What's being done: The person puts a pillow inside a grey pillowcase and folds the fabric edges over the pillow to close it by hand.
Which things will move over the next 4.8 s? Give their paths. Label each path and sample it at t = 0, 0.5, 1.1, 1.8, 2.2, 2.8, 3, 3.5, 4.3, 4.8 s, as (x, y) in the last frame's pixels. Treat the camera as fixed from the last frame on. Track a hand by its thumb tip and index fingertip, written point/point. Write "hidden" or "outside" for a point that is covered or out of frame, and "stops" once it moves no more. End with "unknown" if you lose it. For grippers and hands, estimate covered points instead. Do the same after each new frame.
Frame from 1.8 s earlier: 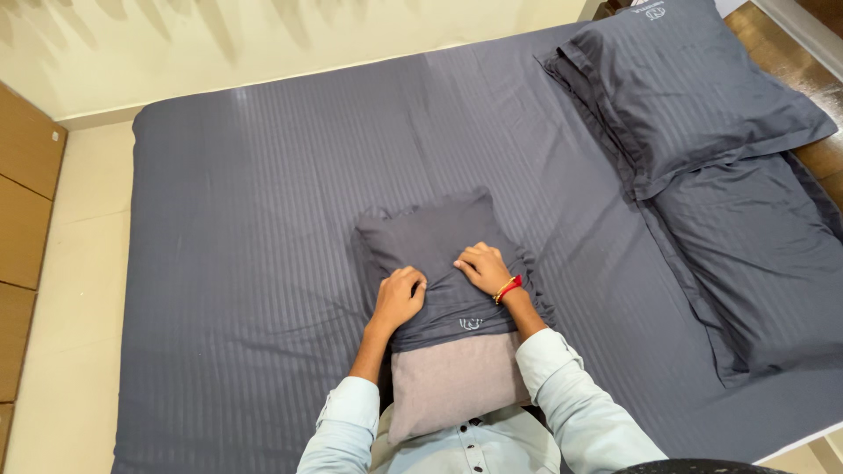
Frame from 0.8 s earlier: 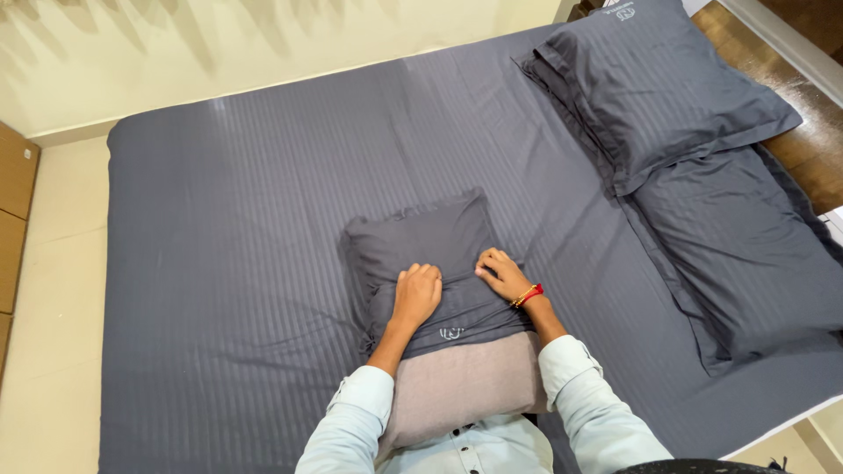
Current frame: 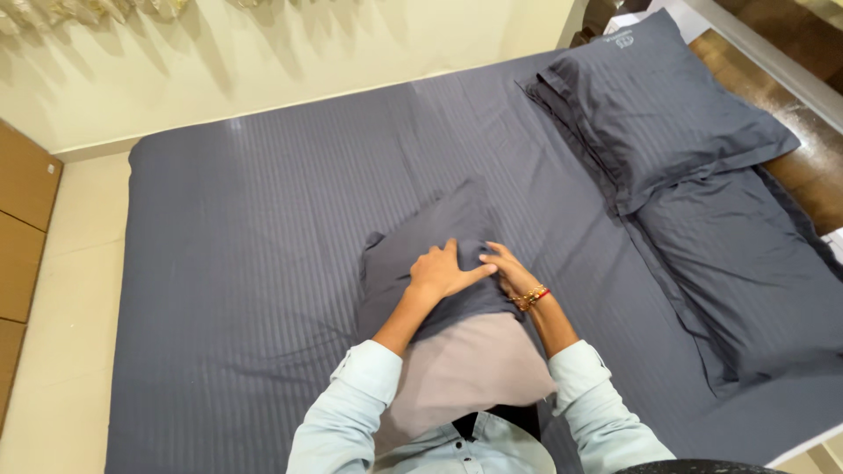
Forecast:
grey pillowcase: (428, 257) (414, 227) (443, 205) (434, 239) (438, 243) (437, 246) (438, 248) (443, 247) (452, 250) (449, 253)
pale pink pillow: (464, 369) (385, 338) (464, 315) (456, 337) (461, 343) (466, 343) (465, 347) (471, 347) stops
left hand: (488, 273)/(452, 243) (390, 242)/(391, 222) (404, 260)/(401, 252) (425, 280)/(423, 277) (427, 279)/(423, 279) (431, 313)/(430, 300) (430, 319)/(427, 317) (470, 275)/(461, 260) (490, 290)/(479, 267) (489, 289)/(478, 267)
right hand: (486, 259)/(489, 246) (435, 275)/(438, 255) (481, 242)/(486, 233) (458, 273)/(458, 255) (467, 273)/(470, 276) (484, 308)/(492, 302) (494, 303)/(503, 295) (520, 301)/(528, 305) (552, 326)/(554, 317) (561, 336)/(559, 337)

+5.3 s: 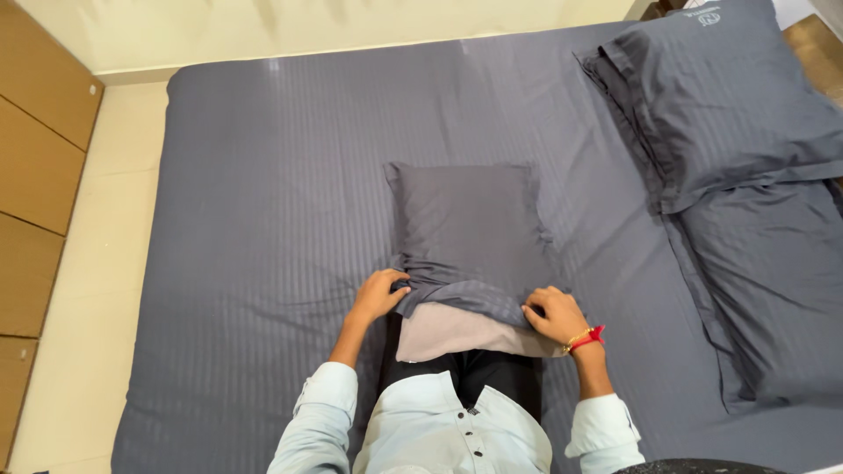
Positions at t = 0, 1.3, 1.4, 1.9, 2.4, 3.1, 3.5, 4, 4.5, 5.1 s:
grey pillowcase: (469, 240) (470, 244) (470, 242) (458, 222) (460, 231) (459, 232) (462, 234) (462, 234) (465, 237) (433, 223)
pale pink pillow: (461, 333) (470, 340) (469, 337) (438, 299) (439, 314) (447, 316) (441, 322) (441, 326) (438, 327) (432, 324)
left hand: (410, 288)/(407, 277) (424, 285)/(409, 282) (429, 281)/(413, 274) (403, 239)/(400, 226) (417, 243)/(412, 230) (432, 238)/(431, 235) (428, 250)/(428, 248) (423, 250)/(420, 250) (405, 254)/(405, 254) (471, 263)/(451, 219)
right hand: (520, 309)/(528, 308) (485, 282)/(504, 256) (510, 269)/(543, 250) (506, 246)/(520, 235) (516, 270)/(524, 273) (499, 258)/(501, 259) (477, 256)/(479, 257) (482, 264)/(487, 267) (515, 271)/(518, 275) (481, 258)/(478, 224)

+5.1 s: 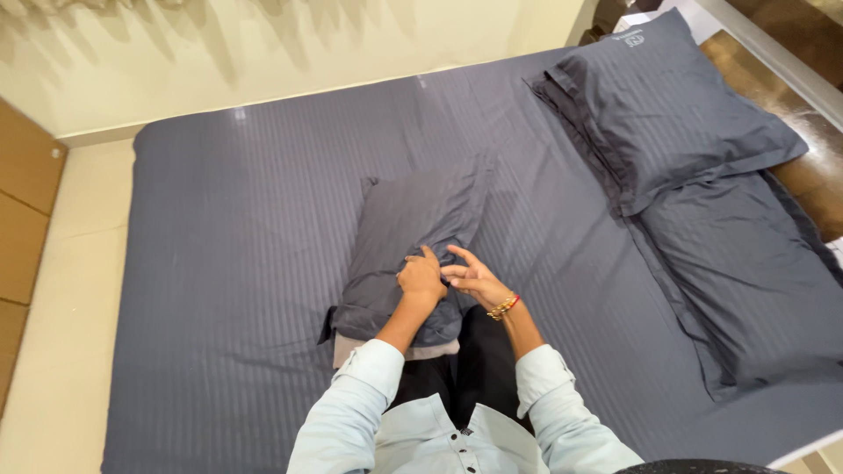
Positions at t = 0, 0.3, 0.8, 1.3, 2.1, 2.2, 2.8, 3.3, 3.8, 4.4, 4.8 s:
grey pillowcase: (406, 250) (405, 234) (437, 160) (445, 229) (452, 229) (447, 229) (452, 233) (445, 236) (440, 243) stops
pale pink pillow: (415, 352) (401, 328) (406, 277) (449, 312) (452, 322) (451, 321) (463, 322) (449, 324) (434, 328) (430, 334) (427, 333)
left hand: (447, 285)/(424, 245) (410, 251)/(410, 236) (377, 208)/(383, 184) (386, 287)/(378, 264) (423, 285)/(417, 273) (435, 297)/(432, 273) (391, 291)/(388, 277) (382, 305)/(385, 294) (384, 310)/(390, 306) (393, 315)/(403, 305) (409, 278)/(408, 278)
right hand: (455, 279)/(450, 247) (451, 276)/(454, 261) (474, 247)/(483, 227) (484, 279)/(487, 265) (474, 291)/(480, 288) (472, 294)/(479, 289) (535, 306)/(540, 290) (519, 305)/(510, 292) (469, 309)/(465, 299) (445, 302)/(434, 290) (446, 316)/(440, 302)

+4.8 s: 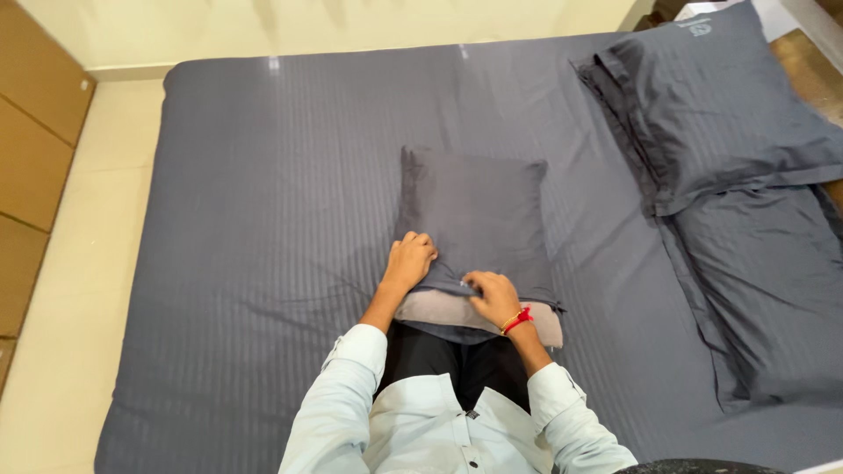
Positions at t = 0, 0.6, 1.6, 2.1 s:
grey pillowcase: (474, 226) (474, 234) (469, 236) (472, 244)
pale pink pillow: (448, 311) (459, 326) (413, 307) (440, 317)
left hand: (435, 254)/(434, 254) (475, 308)/(468, 264) (491, 299)/(496, 281) (390, 301)/(394, 287)
right hand: (470, 296)/(465, 281) (491, 316)/(497, 299) (520, 319)/(530, 301) (487, 318)/(485, 308)

